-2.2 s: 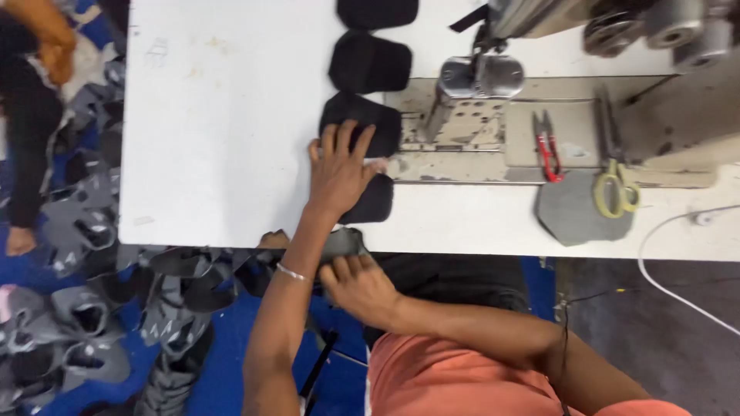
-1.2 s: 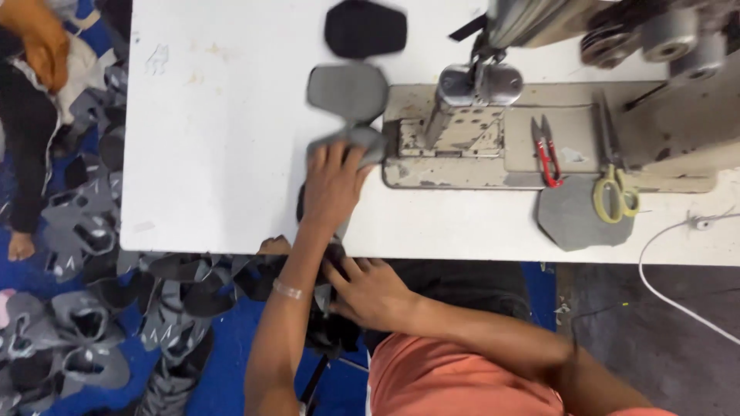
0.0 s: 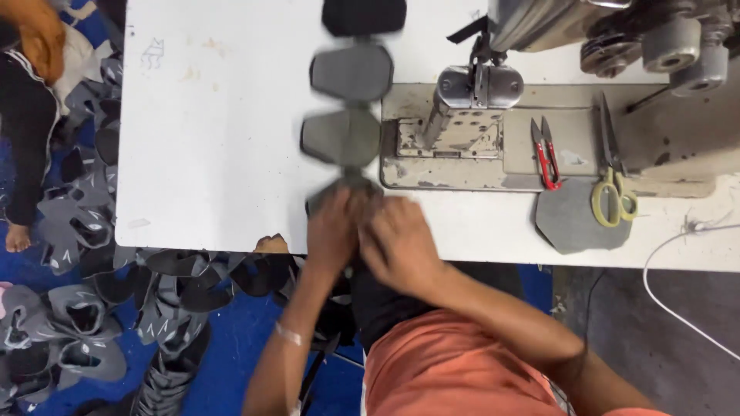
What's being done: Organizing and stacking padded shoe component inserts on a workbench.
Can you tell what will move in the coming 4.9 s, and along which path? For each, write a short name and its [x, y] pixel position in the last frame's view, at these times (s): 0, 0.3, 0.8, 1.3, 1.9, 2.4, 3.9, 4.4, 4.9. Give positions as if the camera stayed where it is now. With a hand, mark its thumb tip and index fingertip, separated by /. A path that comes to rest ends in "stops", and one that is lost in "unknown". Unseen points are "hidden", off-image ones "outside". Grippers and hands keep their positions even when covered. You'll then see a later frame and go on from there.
stitched chain of black and gray shoe pads: [343, 144] [334, 160] [355, 150] [329, 150] [359, 132] [337, 143] [353, 150] [358, 128] [353, 148]
left hand: [358, 219]/[362, 196] [355, 293]/[355, 281] [382, 177]/[360, 150] [357, 275]/[346, 260] [377, 120]/[361, 106] [367, 173]/[350, 145] [370, 294]/[365, 287] [380, 152]/[367, 130] [370, 231]/[358, 222]
right hand: [363, 245]/[363, 221] [311, 181]/[330, 145] [336, 296]/[330, 269] [311, 183]/[325, 152] [328, 258]/[330, 251] [360, 326]/[353, 299] [319, 172]/[343, 124] [345, 296]/[336, 250] [346, 127]/[352, 107]

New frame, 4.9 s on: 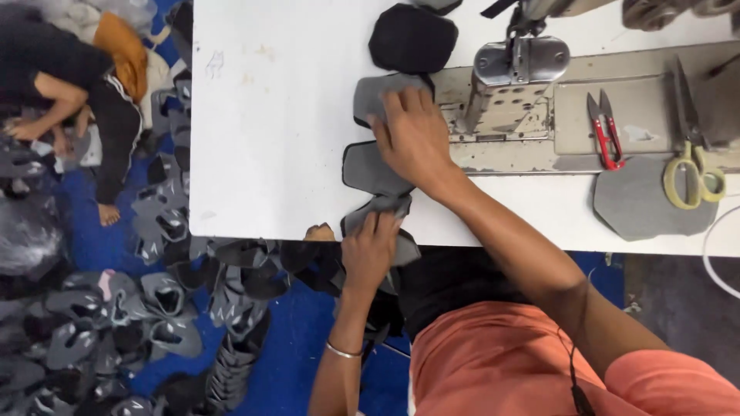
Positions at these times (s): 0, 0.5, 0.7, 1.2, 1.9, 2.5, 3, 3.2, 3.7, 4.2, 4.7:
stitched chain of black and gray shoe pads: [382, 144] [401, 154] [410, 128] [380, 140] [399, 147] [384, 131] [379, 165] [384, 135] [378, 142] [387, 134] [384, 141]
left hand: [399, 225]/[387, 216] [400, 235]/[383, 215] [429, 173]/[413, 130] [386, 242]/[390, 223] [399, 160]/[374, 123] [397, 233]/[389, 232] [364, 259]/[346, 243] [400, 145]/[371, 101] [397, 254]/[382, 242] [415, 169]/[390, 123] [397, 240]/[396, 229]
right hand: [374, 124]/[380, 105] [371, 253]/[373, 231] [379, 261]/[375, 244] [363, 157]/[377, 116] [379, 256]/[379, 247] [387, 166]/[397, 146] [362, 225]/[362, 215] [365, 264]/[369, 251] [344, 186]/[365, 133] [372, 260]/[371, 252] [346, 178]/[363, 127]

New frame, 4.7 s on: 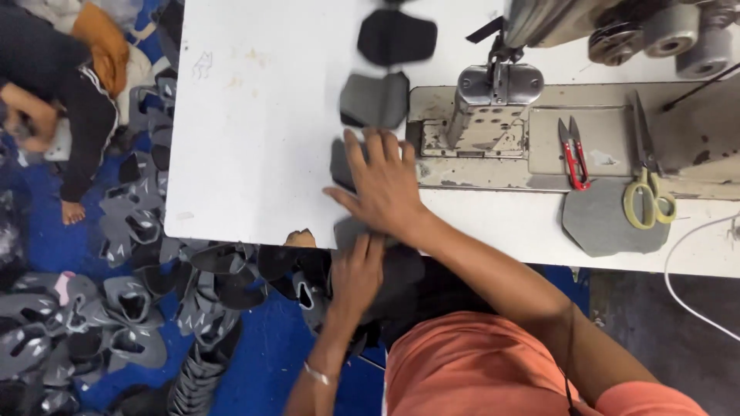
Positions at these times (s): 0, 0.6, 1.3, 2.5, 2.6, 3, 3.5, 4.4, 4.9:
stitched chain of black and gray shoe pads: [365, 156] [372, 146] [366, 151] [375, 115] [377, 116] [359, 142] [387, 138] [365, 160] [381, 146]
left hand: [379, 251]/[378, 240] [393, 191]/[365, 149] [375, 249]/[363, 259] [387, 239]/[377, 227] [384, 247]/[377, 230] [384, 286]/[379, 276] [396, 157]/[369, 120] [374, 314]/[364, 293] [396, 176]/[390, 157]
right hand: [328, 192]/[345, 143] [353, 291]/[346, 270] [322, 167]/[341, 103] [374, 300]/[362, 289] [358, 234]/[361, 205] [330, 186]/[340, 148] [372, 267]/[372, 261] [341, 228]/[345, 197] [369, 311]/[358, 275]

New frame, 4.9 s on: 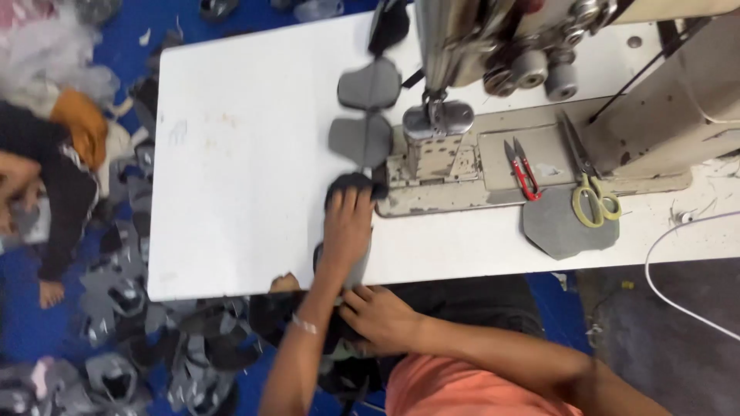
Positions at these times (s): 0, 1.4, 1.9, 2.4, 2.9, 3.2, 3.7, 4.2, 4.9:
stitched chain of black and gray shoe pads: [356, 179] [369, 175] [294, 182] [327, 274] [315, 279] [331, 248] [342, 230] [340, 210] [338, 197]
left hand: [373, 205]/[366, 188] [372, 150]/[367, 132] [266, 229]/[268, 231] [289, 399]/[288, 391] [332, 408]/[326, 399] [338, 403]/[331, 390] [349, 239]/[334, 225] [350, 323]/[340, 317] [338, 224]/[341, 209]
right hand: [357, 337]/[344, 302] [352, 295]/[351, 284] [378, 268]/[382, 261] [373, 257]/[376, 252] [312, 276]/[318, 242] [320, 299]/[305, 281] [345, 344]/[333, 328] [304, 251]/[319, 219] [351, 331]/[349, 323]

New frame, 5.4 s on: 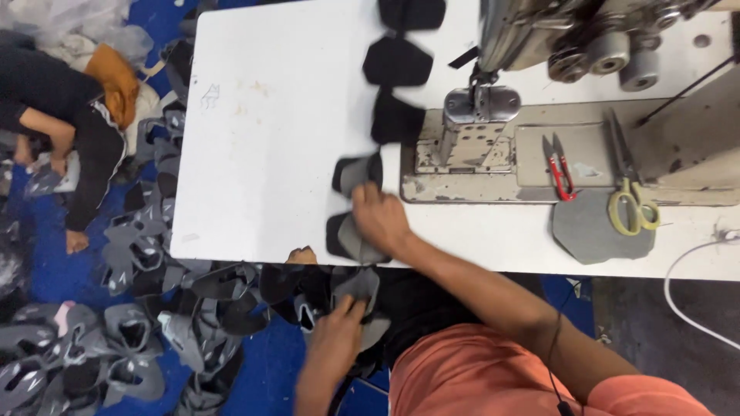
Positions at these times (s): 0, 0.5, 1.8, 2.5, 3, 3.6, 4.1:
stitched chain of black and gray shoe pads: [364, 173] [391, 159] [388, 159] [398, 151] [373, 161] [373, 198] [387, 169]
left hand: [356, 324]/[363, 302] [391, 158]/[386, 134] [394, 133]/[366, 121] outside [377, 179]/[341, 150] [345, 174]/[329, 180] [385, 162]/[390, 153]
right hand: [364, 207]/[364, 199] [380, 314]/[378, 299] [377, 251]/[383, 247] [377, 259]/[379, 247] [380, 282]/[381, 270] [375, 353]/[370, 340] [393, 338]/[390, 325]

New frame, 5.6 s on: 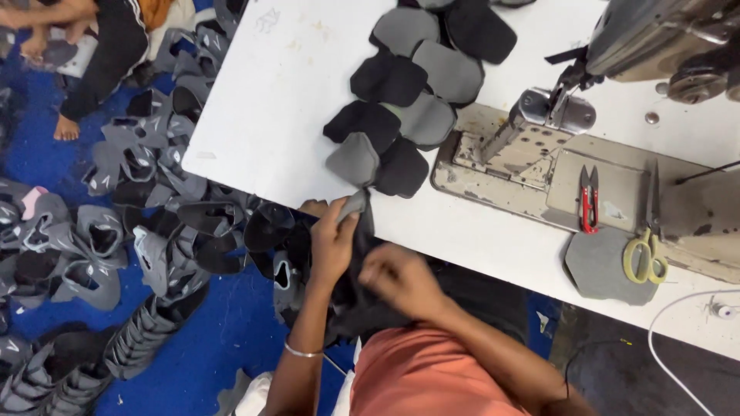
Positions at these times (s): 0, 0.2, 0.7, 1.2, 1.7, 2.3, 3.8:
stitched chain of black and gray shoe pads: [387, 144] [392, 151] [390, 150] [404, 150] [399, 160] [387, 139] [418, 105]
left hand: [355, 214]/[349, 199] [368, 222]/[372, 207] [369, 231]/[364, 212] [350, 185]/[343, 196] [395, 237]/[392, 230] [380, 235]/[372, 245] [112, 306]/[83, 306]
right hand: [369, 274]/[370, 266] [397, 176]/[389, 181] [397, 184]/[392, 210] [398, 179]/[391, 194] [413, 195]/[403, 191] [373, 168]/[380, 161] [439, 226]/[452, 236]

